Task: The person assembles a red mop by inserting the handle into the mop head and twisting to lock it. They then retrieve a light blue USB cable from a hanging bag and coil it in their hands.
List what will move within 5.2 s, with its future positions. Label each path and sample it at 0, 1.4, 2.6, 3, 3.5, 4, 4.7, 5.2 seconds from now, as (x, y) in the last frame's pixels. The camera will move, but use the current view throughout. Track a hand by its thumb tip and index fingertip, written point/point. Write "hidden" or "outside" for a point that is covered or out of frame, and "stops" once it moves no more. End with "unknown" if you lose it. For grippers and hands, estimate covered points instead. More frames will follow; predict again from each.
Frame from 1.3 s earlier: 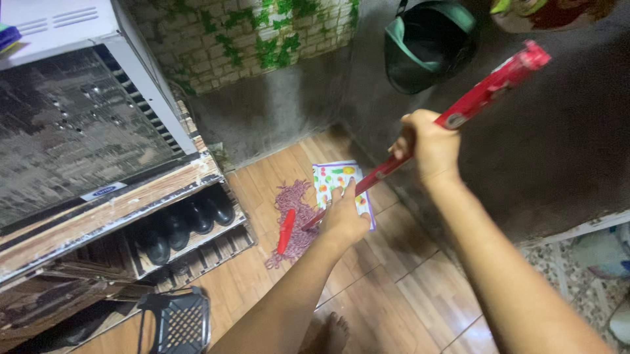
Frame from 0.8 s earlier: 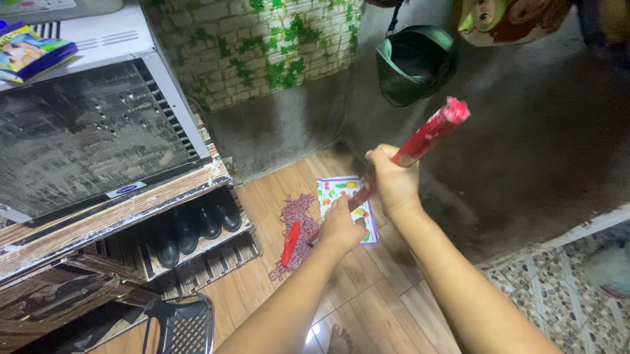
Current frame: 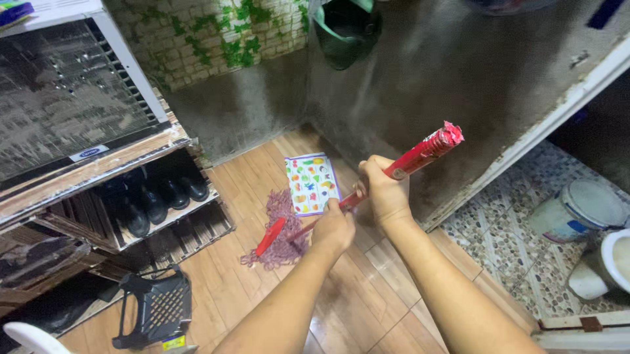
red mop handle: (352, 200) (425, 234) (364, 236) (365, 225) (357, 220) (350, 207) (361, 233) (384, 210)
left hand: (350, 213)/(337, 206) (398, 241)/(391, 228) (361, 245)/(349, 239) (358, 229)/(350, 220) (351, 225)/(344, 219) (346, 221)/(337, 217) (370, 228)/(363, 229) (376, 209)/(373, 213)
right hand: (362, 163)/(369, 181) (490, 186)/(498, 216) (361, 202)/(377, 214) (387, 192)/(409, 206) (372, 188)/(394, 202) (351, 153)/(372, 172) (349, 194)/(366, 215) (405, 133)/(423, 163)

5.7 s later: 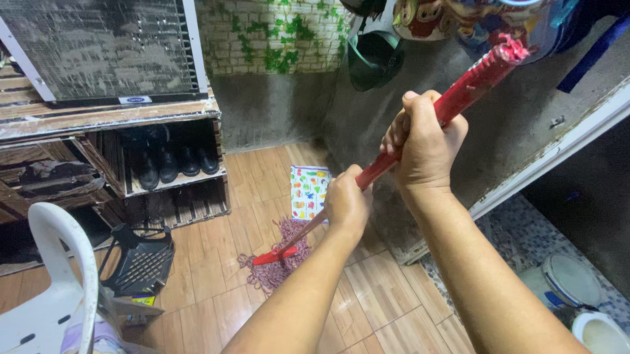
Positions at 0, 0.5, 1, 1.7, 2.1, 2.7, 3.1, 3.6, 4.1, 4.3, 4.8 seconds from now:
red mop handle: (375, 169) (364, 165) (311, 167) (269, 147) (299, 161) (370, 188) (390, 189) (407, 207) (401, 222) (382, 214) (368, 208)
left hand: (369, 183)/(363, 182) (359, 177)/(352, 177) (325, 162)/(315, 166) (280, 130)/(272, 148) (251, 105)/(261, 124) (369, 191)/(349, 180) (365, 200)/(347, 191) (368, 219)/(359, 205) (380, 238)/(370, 212) (368, 234)/(353, 207) (359, 228)/(349, 202)
right hand: (410, 96)/(415, 118) (392, 91)/(397, 114) (316, 103)/(322, 130) (336, 168)/(342, 161) (365, 226)/(374, 205) (398, 202)/(402, 198) (522, 202)/(555, 198) (627, 177)/(616, 202) (463, 188)/(461, 194) (421, 184)/(417, 190) (393, 186)/(388, 195)

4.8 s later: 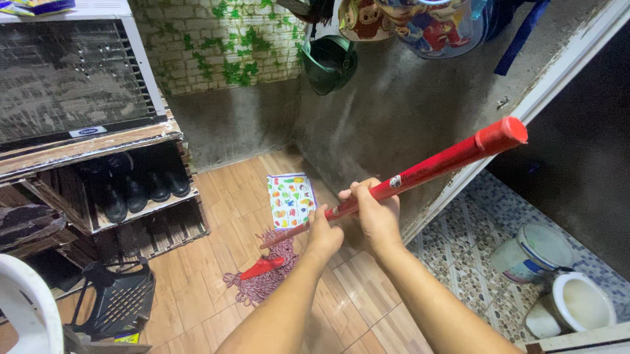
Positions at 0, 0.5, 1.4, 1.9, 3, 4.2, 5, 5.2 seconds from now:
red mop handle: (340, 209) (338, 212) (328, 213) (318, 216) (298, 188) (331, 161) (385, 171) (404, 183)
red mop head with purple strings: (263, 270) (263, 270) (263, 270) (263, 270) (263, 270) (263, 270) (341, 281) (391, 309)
left hand: (335, 229)/(322, 205) (336, 233)/(321, 209) (329, 234)/(315, 213) (317, 226)/(308, 218) (302, 199)/(294, 190) (341, 160)/(332, 167) (392, 166)/(381, 177) (405, 196)/(392, 198)
right hand: (356, 185)/(353, 194) (351, 186)/(350, 197) (337, 188)/(338, 201) (323, 193)/(328, 205) (294, 117)/(305, 139) (339, 71)/(347, 103) (429, 90)/(425, 121) (433, 124)/(432, 148)

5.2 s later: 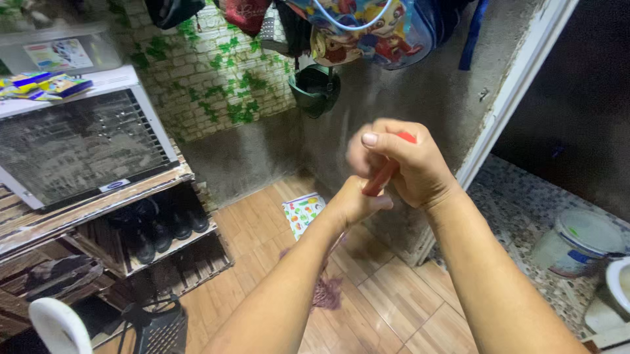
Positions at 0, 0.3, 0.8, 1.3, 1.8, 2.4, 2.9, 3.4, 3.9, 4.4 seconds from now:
red mop handle: (374, 186) (398, 194) (367, 211) (326, 233) (345, 243) (293, 238) (289, 235) (280, 227) (283, 239) (290, 248)
red mop head with purple strings: (323, 288) (299, 266) (293, 257) (268, 238) (266, 248) (252, 224) (256, 236) (241, 223) (233, 236) (245, 224)
left hand: (388, 199)/(377, 202) (411, 197)/(408, 197) (391, 207)/(381, 213) (335, 235)/(331, 236) (349, 255)/(344, 254) (318, 255)/(315, 247) (309, 241)/(313, 229) (281, 226)/(271, 205) (273, 225)/(266, 202) (279, 249)/(275, 222)
right hand: (371, 131)/(374, 151) (423, 133)/(430, 159) (391, 170)/(397, 191) (337, 224)/(337, 235) (366, 230)/(364, 246) (321, 252)/(312, 248) (311, 237)/(318, 233) (284, 229)/(292, 228) (292, 248)/(301, 245) (311, 258)/(311, 257)

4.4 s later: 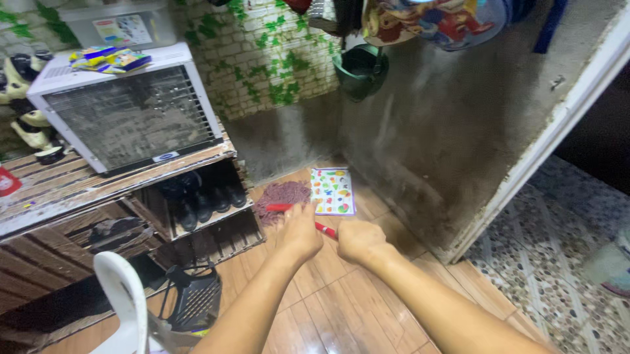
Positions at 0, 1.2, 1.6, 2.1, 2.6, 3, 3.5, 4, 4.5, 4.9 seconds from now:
red mop handle: (326, 230) (310, 223) (304, 215) (307, 218) (314, 223) (298, 213) (317, 217) (359, 237) (308, 214) (297, 196)
red mop head with purple strings: (280, 203) (273, 192) (265, 179) (271, 183) (283, 196) (267, 179) (269, 182) (287, 204) (275, 188) (265, 178)
left hand: (314, 231)/(313, 203) (327, 233)/(324, 229) (305, 234)/(307, 222) (327, 237)/(322, 223) (335, 238)/(324, 223) (315, 226)/(308, 221) (320, 222)/(308, 205) (354, 228)/(340, 206) (319, 212)/(299, 197) (290, 201)/(275, 185)
right hand: (346, 242)/(346, 242) (350, 259)/(345, 247) (322, 223)/(319, 230) (330, 241)/(336, 243) (356, 262)/(351, 250) (319, 232)/(325, 240) (338, 235)/(350, 241) (380, 249)/(376, 242) (324, 224)/(322, 221) (321, 210)/(324, 208)

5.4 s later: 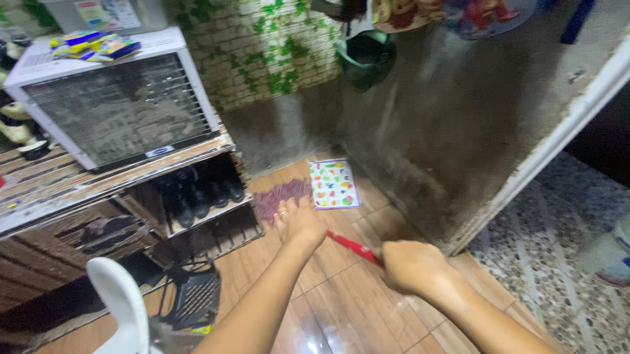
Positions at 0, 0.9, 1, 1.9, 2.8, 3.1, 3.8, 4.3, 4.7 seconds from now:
red mop handle: (340, 240) (346, 207) (346, 214) (478, 351) outside outside outside outside outside
red mop head with purple strings: (279, 199) (287, 211) (290, 213) (387, 335) outside outside outside outside outside
left hand: (320, 217)/(304, 199) (350, 237)/(345, 208) (360, 247)/(353, 216) (519, 347)/(487, 314) outside outside outside outside outside
right hand: (387, 266)/(381, 265) (372, 202)/(374, 200) (382, 209)/(383, 205) outside outside outside unknown

